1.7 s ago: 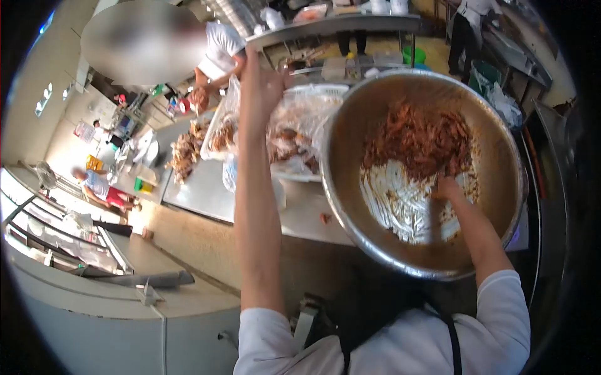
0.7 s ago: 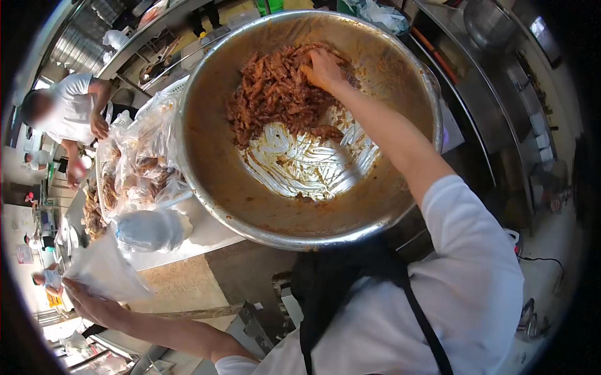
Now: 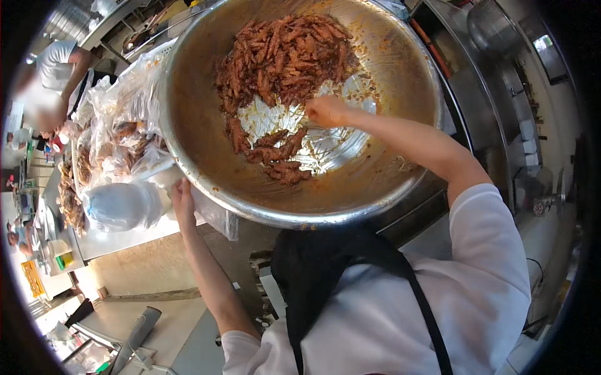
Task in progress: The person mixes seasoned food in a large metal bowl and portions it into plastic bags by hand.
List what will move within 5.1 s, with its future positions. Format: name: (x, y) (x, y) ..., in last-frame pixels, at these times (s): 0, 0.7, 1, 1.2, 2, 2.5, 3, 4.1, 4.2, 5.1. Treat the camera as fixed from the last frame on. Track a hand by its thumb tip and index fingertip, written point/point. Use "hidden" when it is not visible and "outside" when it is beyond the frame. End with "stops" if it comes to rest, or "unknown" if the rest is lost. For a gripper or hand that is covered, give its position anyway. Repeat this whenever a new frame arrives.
clear plastic bag: (212, 212) (207, 215) (195, 227) (196, 224) (161, 239) (101, 162) (102, 127) hidden hidden hidden
clear plastic bag: hidden hidden hidden hidden hidden hidden hidden (77, 243) (93, 259) (203, 197)
handful of seasoned chicken feet: (282, 164) (282, 166) (287, 169) (327, 175) (169, 213) (127, 168) hidden hidden hidden hidden
handful of seasoned chicken feet: hidden hidden hidden hidden hidden hidden hidden (296, 179) (300, 181) (300, 145)
left hand: (186, 178)/(182, 178) (196, 221)/(184, 213) (184, 242)/(179, 245) (180, 235)/(180, 240) (145, 242)/(139, 231) (47, 163)/(48, 154) (94, 138)/(90, 147) (45, 261)/(42, 257) (44, 295)/(46, 288) (202, 202)/(194, 195)
right hand: (318, 122)/(315, 118) (271, 143)/(262, 139) (282, 160)/(270, 152) (326, 181)/(317, 169) (146, 214)/(155, 217) (237, 109)/(234, 99) (302, 80)/(298, 70) (286, 182)/(283, 171) (285, 186)/(286, 179) (300, 149)/(294, 136)

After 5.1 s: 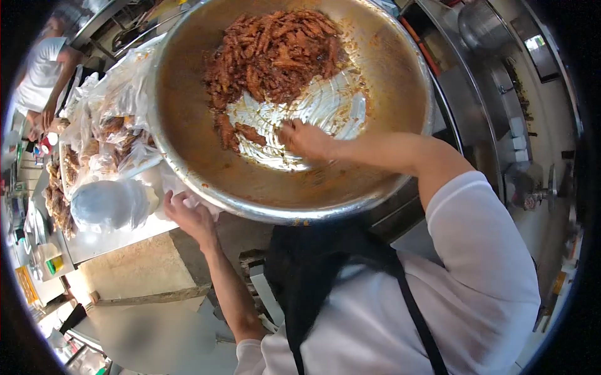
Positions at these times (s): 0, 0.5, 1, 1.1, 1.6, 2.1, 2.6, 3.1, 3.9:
clear plastic bag: (191, 195) (167, 207) (126, 185) (76, 165) (72, 129) stops
clear plastic bag: hidden hidden hidden hidden hidden (69, 232) (145, 256) (181, 202) (158, 240)
handful of seasoned chicken feet: (289, 141) (201, 200) (151, 204) (103, 178) (85, 138) hidden hidden hidden hidden
left hand: (190, 199)/(182, 192) (127, 223)/(139, 218) (67, 187)/(69, 173) (25, 181)/(24, 166) (53, 184)/(48, 180) (34, 262)/(35, 254) (82, 254)/(87, 246) (171, 194)/(147, 189) (136, 247)/(135, 241)
right hand: (289, 144)/(284, 131) (158, 202)/(174, 221) (155, 136)/(153, 133) (203, 120)/(202, 112) (291, 70)/(291, 58) (253, 84)/(256, 78) (243, 65)/(254, 59) (256, 180)/(265, 181) (347, 79)/(347, 69)

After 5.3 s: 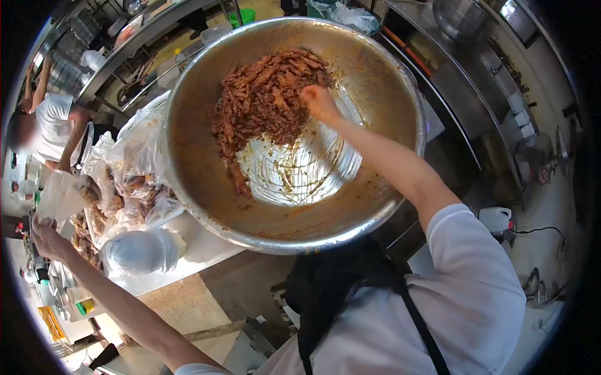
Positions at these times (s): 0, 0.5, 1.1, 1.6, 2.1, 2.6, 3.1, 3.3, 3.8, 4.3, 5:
pile of seasoned chicken feet: (266, 96) (263, 95) (253, 113) (253, 121) (253, 125) (257, 123) (249, 120) (249, 120) (249, 120) (249, 120) (253, 134)
clear plastic bag: (68, 195) (100, 206) (100, 206) (100, 206) (100, 206) hidden hidden hidden hidden hidden hidden
left hand: (38, 223)/(36, 212) (201, 213)/(189, 204) (202, 211)/(186, 203) (178, 187)/(171, 176) (175, 186)/(170, 175) (212, 283)/(214, 274) (299, 296)/(300, 290) (303, 294)/(304, 289) (302, 282)/(307, 277) (322, 274)/(333, 268) (268, 250)/(256, 241)
right hand: (302, 95)/(303, 93) (254, 117)/(263, 113) (297, 69)/(293, 76) (326, 89)/(325, 85) (290, 188)/(285, 165) (291, 129)/(286, 114) (269, 206)/(264, 203) (338, 203)/(327, 200) (328, 179)/(336, 175) (397, 32)/(392, 32) (289, 139)/(293, 140)

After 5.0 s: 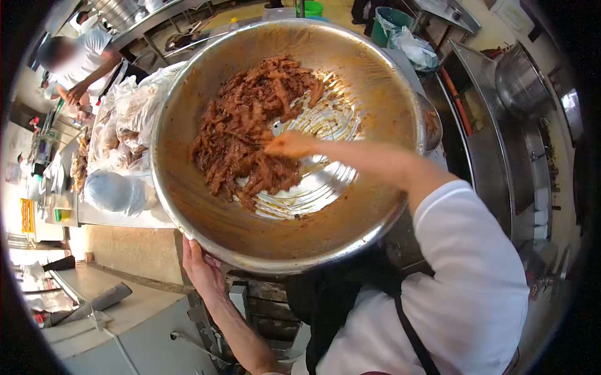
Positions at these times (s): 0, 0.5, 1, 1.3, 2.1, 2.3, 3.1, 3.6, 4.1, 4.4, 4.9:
pile of seasoned chicken feet: (249, 127) (250, 118) (256, 114) (250, 116) stops
clear plastic bag: hidden hidden hidden hidden hidden hidden (107, 244) (182, 218) (175, 237) (176, 232) (143, 230)
handful of seasoned chicken feet: hidden hidden hidden hidden (301, 192) (302, 191) (302, 191) (298, 210) (358, 139) (283, 216) (155, 227)
left hand: (191, 240)/(189, 226) (167, 180)/(172, 172) (153, 142)/(159, 140) (135, 160)/(139, 153) (72, 183)/(71, 184) (78, 178)/(72, 176) (60, 227)/(64, 221) (165, 211)/(150, 207) (157, 244)/(154, 240) (156, 238)/(154, 233) (134, 240)/(127, 231)
right hand: (270, 146)/(277, 147) (253, 99)/(261, 96) (303, 148)/(303, 134) (284, 115)/(280, 110) (294, 193)/(290, 179) (294, 170)/(301, 165) (310, 162)/(304, 154) (287, 220)/(294, 215) (361, 141)/(357, 137) (261, 218)/(273, 217) (136, 214)/(142, 223)

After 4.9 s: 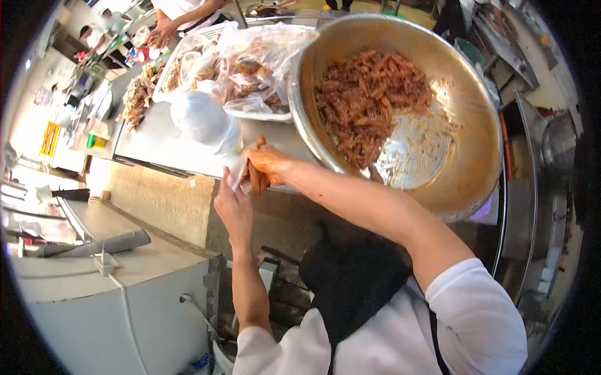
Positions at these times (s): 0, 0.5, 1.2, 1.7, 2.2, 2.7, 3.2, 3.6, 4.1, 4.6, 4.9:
clear plastic bag: (244, 172) (247, 128) (228, 50) (228, 50) hidden hidden hidden hidden hidden hidden hidden
clear plastic bag: hidden hidden hidden (145, 119) (266, 185) (277, 175) (265, 157) (245, 151) (176, 32) (200, 57) (200, 57)
clear plastic bag: hidden hidden hidden hidden hidden hidden hidden hidden hidden (200, 112) (157, 171)
handful of seasoned chicken feet: (257, 173) (260, 154) hidden hidden hidden hidden hidden hidden hidden hidden hidden
handful of seasoned chicken feet: hidden hidden hidden hidden (413, 178) (428, 137) (347, 151) (249, 146) (197, 37) hidden hidden
left hand: (235, 180)/(226, 168) (215, 92)/(220, 82) (172, 70)/(161, 65) (96, 110)/(96, 116) (252, 140)/(257, 143) (295, 170)/(284, 155) (245, 153)/(243, 150) (223, 137)/(225, 129) (143, 41)/(144, 37) (177, 92)/(173, 86) (102, 121)/(97, 115)
right hand: (241, 152)/(244, 165) (274, 84)/(272, 86) (387, 170)/(394, 170) (373, 155)/(373, 147) (409, 179)/(399, 175) (426, 136)/(423, 129) (326, 134)/(327, 145) (242, 122)/(244, 133) (377, 123)/(371, 114) (386, 147)/(380, 137) (388, 167)/(382, 160)

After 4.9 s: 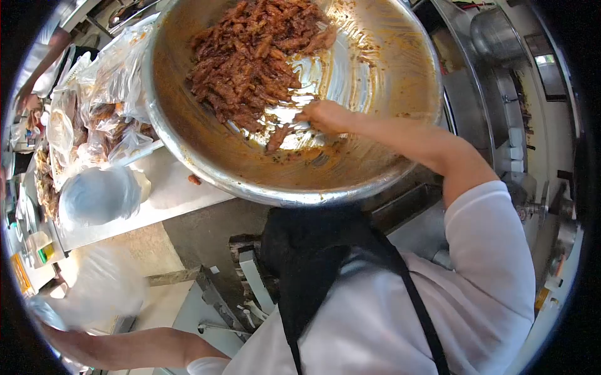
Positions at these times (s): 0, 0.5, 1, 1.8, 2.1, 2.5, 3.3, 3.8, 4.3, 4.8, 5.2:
clear plastic bag: (99, 286) (199, 190) (192, 199) (152, 216) (90, 179) (47, 133) hidden hidden hidden hidden hidden
clear plastic bag: hidden hidden hidden hidden hidden hidden (55, 221) (184, 246) (177, 193) (176, 208) (167, 218)
handful of seasoned chicken feet: hidden (315, 99) (317, 117) (151, 219) (123, 199) hidden hidden hidden hidden hidden hidden
left hand: (39, 294)/(32, 287) (154, 164)/(147, 165) (173, 218)/(173, 213) (135, 243)/(132, 229) (49, 201)/(44, 188) (23, 170)/(20, 159) (20, 249)/(19, 242) (126, 202)/(134, 196) (153, 170)/(141, 174) (161, 218)/(158, 215) (150, 229)/(139, 225)
right hand: (306, 128)/(296, 124) (331, 98)/(317, 91) (316, 122)/(308, 105) (135, 211)/(142, 216) (168, 62)/(170, 59) (278, 98)/(277, 79) (270, 57)/(274, 51) (325, 49)/(323, 39) (319, 66)/(315, 53) (281, 160)/(274, 147) (278, 157)/(278, 149)

